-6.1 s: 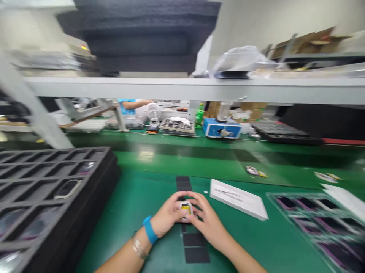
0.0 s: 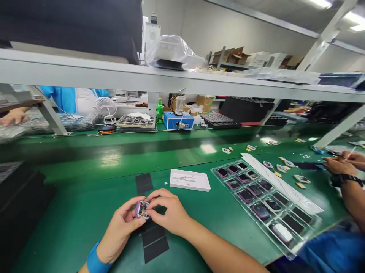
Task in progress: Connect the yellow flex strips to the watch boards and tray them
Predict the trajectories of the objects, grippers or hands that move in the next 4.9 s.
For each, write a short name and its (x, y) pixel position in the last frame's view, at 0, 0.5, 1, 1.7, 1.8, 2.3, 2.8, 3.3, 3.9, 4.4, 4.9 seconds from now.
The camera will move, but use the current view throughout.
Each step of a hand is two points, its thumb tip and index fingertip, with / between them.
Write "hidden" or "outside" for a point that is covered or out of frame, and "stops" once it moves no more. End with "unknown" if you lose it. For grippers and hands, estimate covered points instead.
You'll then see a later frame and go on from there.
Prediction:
purple smartwatch case with yellow strip: (143, 210) (143, 211) (142, 208) (143, 212) (143, 212) (140, 210) (147, 219) (146, 213) (144, 212) (147, 221) (131, 207)
left hand: (146, 217)/(144, 198) (146, 216)/(145, 198) (140, 209)/(144, 193) (141, 215)/(145, 198) (141, 215)/(144, 197) (137, 209)/(142, 195) (149, 217)/(151, 201) (141, 211)/(146, 198) (143, 208)/(148, 198) (151, 216)/(155, 209) (134, 200)/(135, 196)
right hand: (149, 211)/(146, 212) (149, 215)/(149, 213) (157, 199)/(159, 201) (151, 207)/(151, 208) (152, 207)/(151, 209) (149, 208)/(149, 198) (147, 212)/(145, 212) (148, 211)/(147, 194) (153, 216)/(154, 203) (148, 210)/(143, 209) (144, 222)/(142, 224)

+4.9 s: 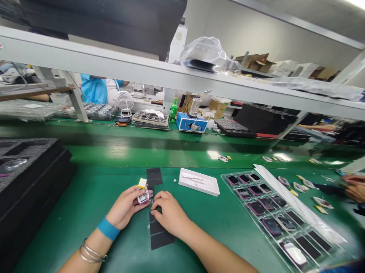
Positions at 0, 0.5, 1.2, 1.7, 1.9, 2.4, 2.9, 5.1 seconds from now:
purple smartwatch case with yellow strip: (143, 196) (146, 198) (150, 204) (152, 205) (151, 204) (152, 206) (154, 207) hidden
left hand: (146, 190)/(147, 187) (149, 192)/(150, 190) (156, 196)/(158, 192) (159, 198)/(160, 194) (159, 198)/(160, 194) (159, 199)/(160, 195) (159, 206)/(163, 197) unknown
right hand: (153, 213)/(151, 214) (153, 211)/(152, 214) (158, 204)/(161, 204) (155, 206)/(161, 199) (155, 205)/(160, 201) (158, 199)/(158, 191) (159, 197)/(157, 197) (209, 146)/(206, 144)

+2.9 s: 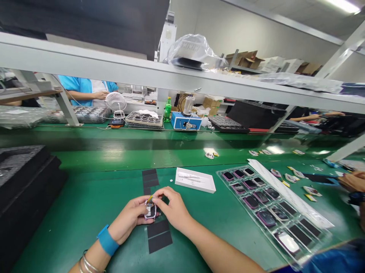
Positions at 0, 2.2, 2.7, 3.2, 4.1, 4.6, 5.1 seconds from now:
white smartwatch case with yellow strip: (209, 155) (209, 155) (202, 152) (173, 182) (155, 197) (152, 196) (148, 200)
right hand: (154, 199)/(153, 199) (203, 144)/(200, 142) (199, 153)/(201, 152) (161, 191)/(166, 172) (157, 202)/(157, 201) (185, 175)/(183, 179) (152, 224)/(147, 198)

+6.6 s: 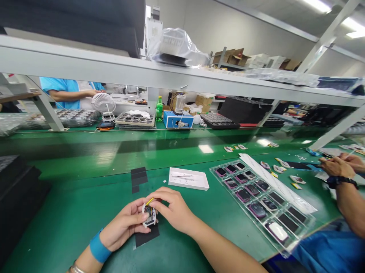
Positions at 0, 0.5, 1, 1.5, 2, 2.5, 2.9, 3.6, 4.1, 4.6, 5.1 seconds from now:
white smartwatch case with yellow strip: (149, 215) (148, 214) (147, 215) (149, 214) (149, 213) (138, 206) (137, 204) (138, 203) (137, 202) (142, 209) (142, 211)
left hand: (150, 214)/(154, 201) (157, 212)/(158, 205) (157, 214)/(158, 206) (148, 205)/(154, 202) (154, 207)/(158, 204) (142, 199)/(145, 196) (139, 198)/(142, 193) (140, 197)/(143, 192) (139, 197)/(142, 192) (148, 202)/(150, 197) (150, 202)/(153, 199)
right hand: (152, 203)/(144, 203) (150, 202)/(143, 199) (150, 202)/(142, 201) (150, 201)/(143, 197) (149, 201)/(142, 197) (153, 205)/(149, 201) (152, 204)/(148, 202) (151, 210)/(149, 209) (153, 208)/(152, 211) (149, 208)/(151, 208) (147, 211)/(150, 206)

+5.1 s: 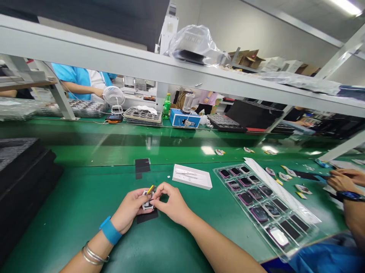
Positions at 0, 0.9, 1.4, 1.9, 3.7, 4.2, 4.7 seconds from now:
right hand: (152, 201)/(155, 197) (156, 191)/(154, 188) (154, 193)/(151, 195) (152, 199)/(150, 185) unknown

